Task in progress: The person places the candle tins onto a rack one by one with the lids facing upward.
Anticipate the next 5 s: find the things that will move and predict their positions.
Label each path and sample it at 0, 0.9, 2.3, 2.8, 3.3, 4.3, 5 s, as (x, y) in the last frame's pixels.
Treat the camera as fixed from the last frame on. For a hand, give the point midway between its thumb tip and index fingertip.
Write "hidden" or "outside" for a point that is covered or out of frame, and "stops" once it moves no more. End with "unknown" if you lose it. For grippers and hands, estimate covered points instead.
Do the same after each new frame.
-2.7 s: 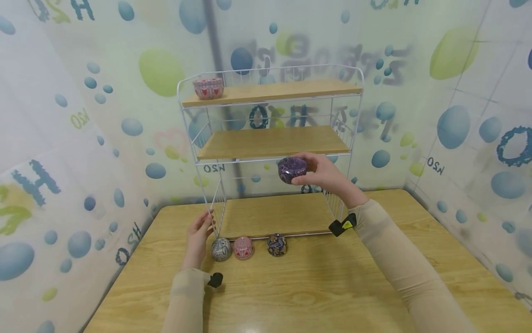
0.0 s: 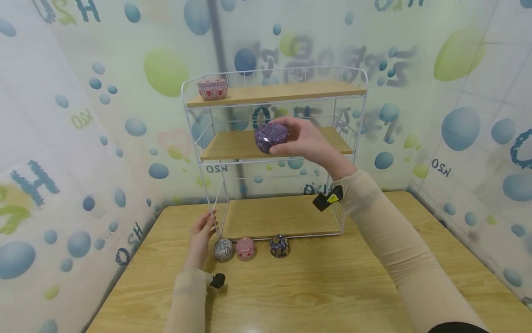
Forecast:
purple candle tin: (272, 137) (258, 123) (246, 100) (249, 92) (248, 84) (246, 73) (247, 75)
right hand: (266, 137) (253, 124) (241, 101) (243, 92) (243, 85) (239, 74) (241, 75)

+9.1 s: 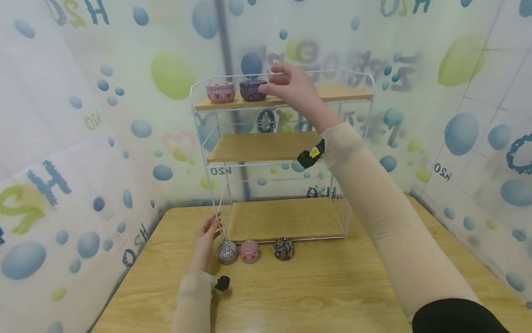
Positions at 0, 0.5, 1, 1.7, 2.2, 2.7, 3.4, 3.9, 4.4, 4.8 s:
right hand: (260, 78) (276, 84) (279, 104) (284, 148) (281, 179) (279, 202) (276, 227) (276, 235) (276, 239) (275, 242)

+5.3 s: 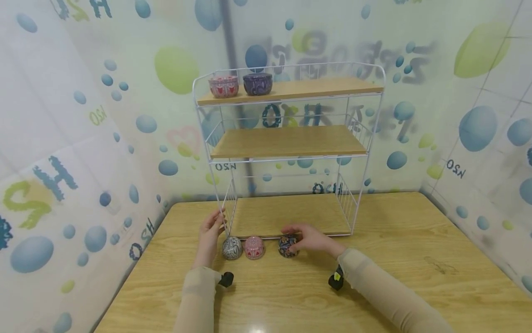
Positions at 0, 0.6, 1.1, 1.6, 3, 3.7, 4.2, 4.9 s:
dark multicolored candle tin: (288, 245) (289, 248) (290, 248) (290, 248) (291, 229) (292, 226) (292, 223) (294, 220)
right hand: (281, 241) (281, 246) (281, 248) (281, 249) (284, 229) (287, 226) (287, 223) (289, 219)

